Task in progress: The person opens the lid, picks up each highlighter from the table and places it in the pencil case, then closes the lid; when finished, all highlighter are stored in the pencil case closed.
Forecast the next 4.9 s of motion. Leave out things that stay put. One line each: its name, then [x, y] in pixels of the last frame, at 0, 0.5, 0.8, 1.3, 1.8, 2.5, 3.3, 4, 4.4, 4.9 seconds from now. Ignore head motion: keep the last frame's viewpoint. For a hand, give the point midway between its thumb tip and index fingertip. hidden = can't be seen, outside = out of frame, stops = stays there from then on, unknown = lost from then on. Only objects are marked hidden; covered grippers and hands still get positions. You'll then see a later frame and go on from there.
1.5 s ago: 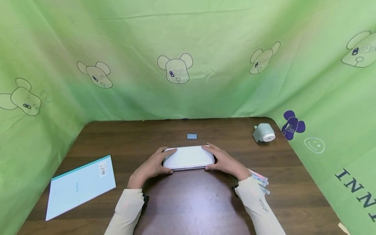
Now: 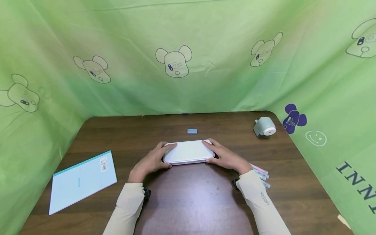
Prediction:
left hand: [176, 156] [176, 155] [176, 155] [176, 155] [176, 154] [175, 154] [173, 154] [171, 152] stops
right hand: [207, 151] [206, 151] [207, 151] [206, 151] [207, 150] [207, 147] [208, 141] [214, 135] stops

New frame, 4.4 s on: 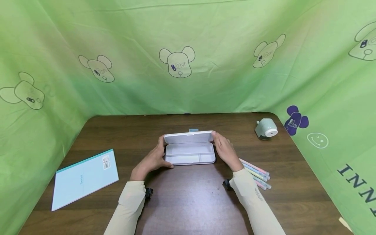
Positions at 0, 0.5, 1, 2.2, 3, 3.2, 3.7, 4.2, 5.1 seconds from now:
right hand: [215, 134] [215, 135] [216, 135] [216, 136] [232, 139] [247, 147] [273, 167] [271, 172] [268, 171]

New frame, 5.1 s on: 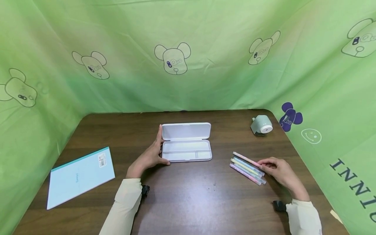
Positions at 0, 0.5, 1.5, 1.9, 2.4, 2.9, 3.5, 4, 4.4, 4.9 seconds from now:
peach pink highlighter: [248, 160] [243, 155] [214, 149] [201, 147] [195, 146] [187, 145] [178, 146] stops
right hand: [263, 167] [257, 160] [229, 151] [216, 149] [209, 147] [201, 146] [192, 146] [190, 146] [193, 144] [215, 146]

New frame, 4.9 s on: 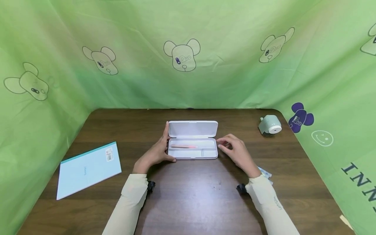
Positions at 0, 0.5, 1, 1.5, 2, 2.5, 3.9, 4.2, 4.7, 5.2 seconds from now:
light blue highlighter: [264, 172] [264, 172] [264, 172] [264, 172] [257, 166] [245, 154] [191, 140] [186, 140] stops
right hand: [222, 145] [262, 157] [275, 170] [273, 174] [274, 172] [262, 159] [206, 141] [201, 141] [200, 140] [240, 150]

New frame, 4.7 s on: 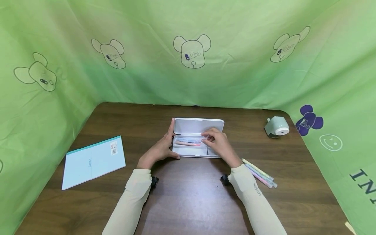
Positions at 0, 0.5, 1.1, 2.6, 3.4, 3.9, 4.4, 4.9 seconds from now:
pale yellow highlighter: [258, 170] [258, 170] [258, 170] [242, 149] [203, 139] [190, 140] stops
right hand: [205, 139] [246, 151] [279, 175] [259, 155] [217, 142] [205, 142] [208, 141] [233, 148]

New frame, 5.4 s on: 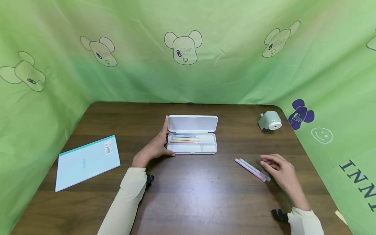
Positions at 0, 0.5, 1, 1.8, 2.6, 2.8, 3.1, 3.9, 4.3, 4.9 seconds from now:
mint green highlighter: [255, 170] [255, 170] [255, 169] [230, 144] [185, 135] stops
right hand: [265, 161] [273, 175] [270, 178] [245, 149] [200, 139] [197, 139] [202, 139] [259, 163] [266, 174] [264, 177]

